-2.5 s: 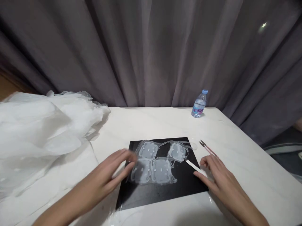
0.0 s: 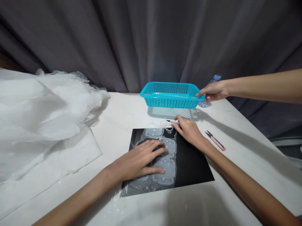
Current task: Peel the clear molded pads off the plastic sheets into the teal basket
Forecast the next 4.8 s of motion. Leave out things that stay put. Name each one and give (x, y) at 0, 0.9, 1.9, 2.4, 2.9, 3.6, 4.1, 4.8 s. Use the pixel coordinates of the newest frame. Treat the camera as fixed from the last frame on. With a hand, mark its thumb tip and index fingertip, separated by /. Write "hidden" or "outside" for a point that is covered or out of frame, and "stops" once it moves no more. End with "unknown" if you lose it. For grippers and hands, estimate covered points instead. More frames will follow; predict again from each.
white craft knife: (174, 122) (189, 126) (199, 151) (194, 153) (193, 155) (193, 161) (200, 104) (208, 136)
clear molded pad: (167, 148) (170, 142) (170, 141) (170, 141) (170, 141) (170, 141) (178, 109) (164, 148)
clear molded pad: (164, 171) (174, 163) stops
left hand: (165, 173)/(169, 154) (172, 163)/(173, 148) (173, 165)/(173, 144) (173, 167)/(172, 144) (172, 166)/(172, 144) (173, 166)/(171, 144) (172, 165)/(166, 129) (172, 141)/(169, 146)
right hand: (175, 124)/(175, 122) (191, 137)/(182, 124) (179, 153)/(179, 155) (179, 154)/(177, 155) (179, 155)/(176, 156) (178, 155)/(173, 154) (183, 108)/(182, 114) (189, 127)/(177, 136)

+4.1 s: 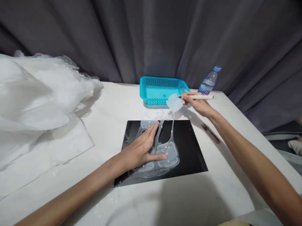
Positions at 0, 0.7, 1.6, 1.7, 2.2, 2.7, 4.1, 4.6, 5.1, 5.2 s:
white craft knife: (197, 97) (203, 130) (169, 126) (169, 121) (191, 121) (191, 115) (193, 111) (185, 75) (202, 130) (204, 137)
clear plastic sheet of molded pads: (153, 149) (153, 151) (153, 148) (153, 143) (154, 150) (154, 150) (154, 150) (152, 144) (153, 138) (152, 134)
clear molded pad: (175, 102) (159, 141) (164, 140) (169, 152) (163, 135) (165, 133) (165, 129) (168, 88) (166, 94) (166, 94)
clear molded pad: (167, 154) (167, 154) (169, 157) (168, 157) (167, 157) (167, 157) (167, 157) (166, 155) (168, 146) (167, 143)
left hand: (166, 158)/(161, 123) (166, 135)/(163, 139) (163, 146)/(169, 148) (166, 152)/(175, 153) (169, 132)/(169, 134) (155, 119)/(170, 126) (160, 125)/(169, 125) (167, 164)/(170, 155) (166, 158)/(175, 145) (166, 156)/(173, 145)
right hand: (179, 101)/(178, 108) (185, 120)/(172, 129) (166, 129)/(165, 132) (168, 124)/(167, 128) (174, 128)/(172, 131) (172, 123)/(172, 125) (173, 119)/(172, 120) (176, 82)/(176, 86) (198, 122)/(179, 132) (196, 132)/(182, 143)

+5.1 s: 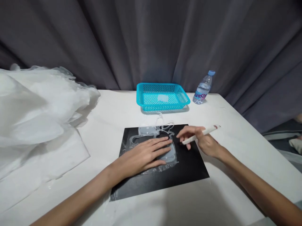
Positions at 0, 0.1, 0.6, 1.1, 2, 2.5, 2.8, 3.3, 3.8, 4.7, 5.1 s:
white craft knife: (200, 135) (203, 142) (194, 154) (193, 158) (199, 159) (196, 167) (192, 169) (192, 118) (197, 157) (171, 148) (173, 140)
clear molded pad: (167, 153) (166, 149) (164, 146) (165, 147) (165, 147) (165, 147) (165, 147) (168, 122) (156, 150) (159, 160) (163, 160)
left hand: (166, 165)/(174, 151) (166, 163)/(172, 151) (165, 185)/(172, 160) (165, 184)/(173, 161) (165, 184)/(173, 161) (164, 182)/(172, 162) (164, 182)/(171, 163) (164, 182)/(170, 161) (157, 137)/(161, 149) (164, 152)/(161, 150) (164, 162)/(167, 159)
right hand: (196, 126)/(178, 137) (195, 137)/(181, 149) (177, 158)/(175, 157) (177, 162)/(173, 161) (183, 160)/(179, 162) (178, 162)/(176, 164) (174, 162)/(170, 160) (176, 117)/(173, 119) (173, 153)/(163, 151) (166, 149)/(167, 150) (170, 132)/(170, 134)

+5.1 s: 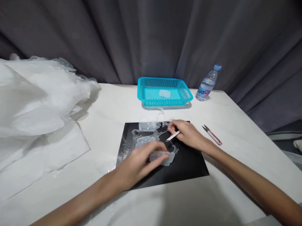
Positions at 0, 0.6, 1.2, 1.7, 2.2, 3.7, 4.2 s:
white craft knife: (173, 136) (185, 141) (191, 144) (181, 90) (184, 144) (182, 164) (173, 172)
clear plastic sheet of molded pads: (154, 138) (152, 134) (152, 134) (152, 134) (149, 143) (154, 142) (153, 139)
clear molded pad: (162, 156) (158, 151) (158, 151) (162, 97) (160, 94) stops
left hand: (163, 158)/(166, 155) (161, 145)/(155, 139) (161, 147)/(156, 141) (147, 143)/(149, 138) (145, 169)/(153, 161) (140, 192)/(155, 163) (139, 189)/(153, 164)
right hand: (170, 128)/(169, 130) (165, 144)/(167, 143) (167, 143)/(166, 141) (167, 89)/(165, 90) (170, 135)/(164, 140) (161, 164)/(158, 166) (152, 166)/(150, 160)

